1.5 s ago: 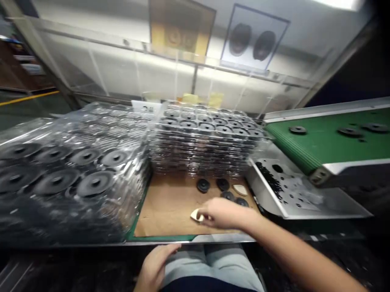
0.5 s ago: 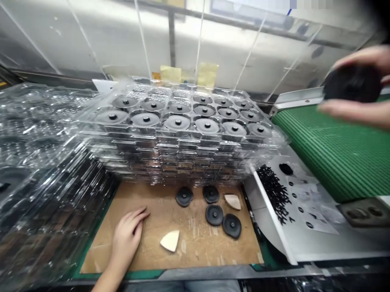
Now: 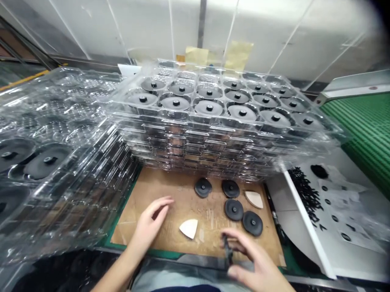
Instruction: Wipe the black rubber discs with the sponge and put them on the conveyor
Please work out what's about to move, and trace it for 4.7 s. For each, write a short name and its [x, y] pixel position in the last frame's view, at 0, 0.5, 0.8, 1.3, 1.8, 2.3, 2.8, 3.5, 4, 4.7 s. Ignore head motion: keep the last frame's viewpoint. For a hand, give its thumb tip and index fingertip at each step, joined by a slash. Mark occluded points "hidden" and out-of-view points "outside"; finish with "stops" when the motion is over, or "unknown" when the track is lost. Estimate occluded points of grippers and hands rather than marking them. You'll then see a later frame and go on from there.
cream wedge-shaped sponge: [190, 229] [190, 229] [190, 228] [187, 222] [169, 275] [202, 235] [185, 235] [201, 228] [199, 227] [190, 250]
black rubber disc with center stud: [227, 251] [197, 263] [159, 233] [155, 233] [175, 256] [203, 276] [197, 271] [174, 232] [175, 237] [189, 237]
left hand: [168, 208]/[174, 203] [198, 290]/[200, 242] [148, 246]/[160, 216] [144, 237]/[157, 214] [175, 274]/[184, 227] outside/[215, 260] [203, 263]/[208, 237] [159, 232]/[177, 213] [163, 240]/[178, 217] [189, 239]/[188, 209]
right hand: [229, 265]/[219, 230] [200, 250]/[185, 239] [191, 229]/[192, 222] [178, 227]/[175, 219] [183, 278]/[166, 268] [206, 248]/[187, 243] [205, 243]/[187, 236] [199, 231]/[195, 220] [196, 228]/[190, 224] [192, 255]/[179, 252]

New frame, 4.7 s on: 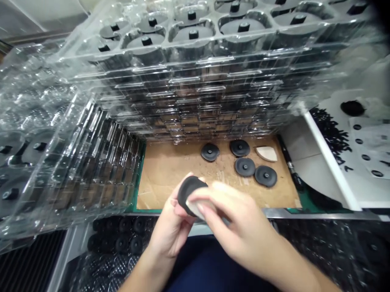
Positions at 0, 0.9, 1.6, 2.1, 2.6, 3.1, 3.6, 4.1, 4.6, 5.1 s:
cream wedge-shaped sponge: [196, 207] [213, 206] [190, 205] [213, 228] [223, 201] [182, 190] [200, 191] [211, 191] [221, 179] [226, 190]
black rubber disc with center stud: [194, 196] [179, 184] [182, 191] [190, 186] [192, 189] [188, 202] [200, 223] [196, 217] [195, 215] [194, 208]
left hand: [192, 197]/[192, 173] [166, 187]/[175, 168] [179, 212]/[177, 175] [177, 188]/[189, 171] [185, 191]/[192, 175] [199, 203]/[197, 181] [201, 215]/[205, 197] [197, 216]/[210, 199] [189, 219]/[207, 196] unknown
right hand: [196, 210]/[181, 209] [215, 201]/[210, 200] [201, 205]/[188, 208] [209, 222]/[203, 222] [221, 197]/[215, 194] [196, 200]/[183, 195] [199, 205]/[182, 216] [214, 187]/[208, 182] [220, 184]/[215, 179] [202, 208]/[182, 213]

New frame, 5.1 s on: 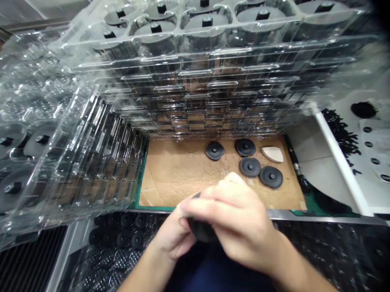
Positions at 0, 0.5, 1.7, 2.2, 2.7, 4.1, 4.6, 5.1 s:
cream wedge-shaped sponge: [233, 189] [239, 202] [232, 188] [245, 195] hidden [185, 189] [221, 181] [189, 230]
black rubber disc with center stud: [203, 208] [202, 201] [201, 212] [211, 215] [209, 238] hidden [197, 196] [192, 208]
right hand: [214, 209]/[192, 212] [241, 198]/[233, 188] [233, 187]/[224, 180] [243, 198]/[235, 186] [212, 209]/[191, 218] [206, 193]/[188, 198] [218, 186]/[209, 174] [202, 223]/[184, 216]

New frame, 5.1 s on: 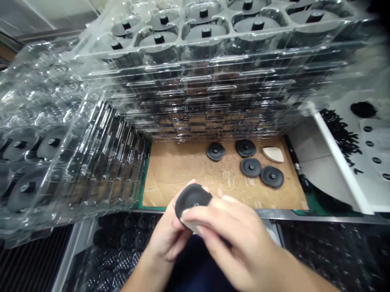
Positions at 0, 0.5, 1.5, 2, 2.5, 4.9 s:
cream wedge-shaped sponge: [191, 225] [214, 173] [215, 199] [201, 222] [202, 186] [201, 183]
black rubber disc with center stud: [194, 205] [192, 209] [193, 201] [182, 207] [165, 232] [59, 110]
left hand: [197, 211]/[199, 184] [186, 220]/[194, 186] [179, 206]/[192, 187] [172, 220]/[180, 191] [119, 260]/[161, 221] [22, 95]/[40, 113]
right hand: [203, 218]/[186, 212] [224, 176]/[209, 173] [219, 192]/[213, 190] [200, 216]/[188, 214] [203, 190]/[198, 182] unknown

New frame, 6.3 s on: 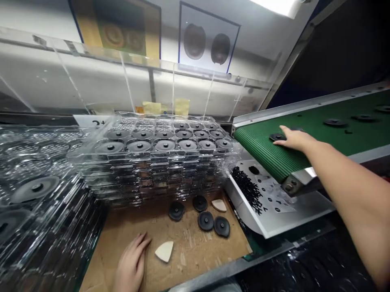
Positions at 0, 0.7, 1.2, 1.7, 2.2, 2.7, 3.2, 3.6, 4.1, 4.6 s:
cream wedge-shaped sponge: [165, 251] [165, 251] [163, 255] [148, 247] [152, 254] [161, 243] [164, 252] [162, 255] [160, 262] [162, 260]
black rubber disc with center stud: [278, 137] [163, 277] [125, 252] [125, 236] [126, 239] [137, 247] [140, 244] [145, 235] stops
left hand: [144, 250]/[150, 241] outside/[167, 260] [117, 271]/[130, 250] [120, 256]/[128, 240] [123, 260]/[130, 239] [128, 269]/[143, 244] [130, 265]/[142, 241] [138, 258]/[140, 235] [147, 256]/[138, 235] [147, 256]/[139, 236]
right hand: [269, 135]/[277, 126] outside/[159, 272] [164, 260]/[162, 246] [151, 253]/[141, 247] [155, 260]/[141, 256] [164, 250]/[150, 253] [168, 254]/[155, 251] [167, 259]/[153, 258] [167, 261]/[155, 254] [168, 264]/[156, 255]

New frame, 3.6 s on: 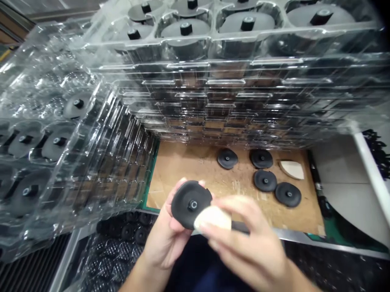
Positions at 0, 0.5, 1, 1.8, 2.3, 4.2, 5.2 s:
cream wedge-shaped sponge: [213, 220] [211, 232] [213, 227] [227, 211] [247, 216] hidden [200, 240]
black rubber disc with center stud: [192, 204] [195, 210] [196, 213] [185, 200] [196, 204] [206, 256] [211, 234]
left hand: [183, 219]/[184, 184] [195, 223]/[182, 185] [195, 223]/[184, 186] [180, 203]/[182, 179] [185, 197]/[192, 178] [200, 218]/[203, 196] [202, 226]/[203, 196]
right hand: [220, 229]/[201, 221] [221, 232]/[205, 221] [221, 233]/[206, 220] [230, 216]/[221, 207] [242, 201]/[236, 202] [206, 228]/[184, 238] [215, 238]/[199, 224]

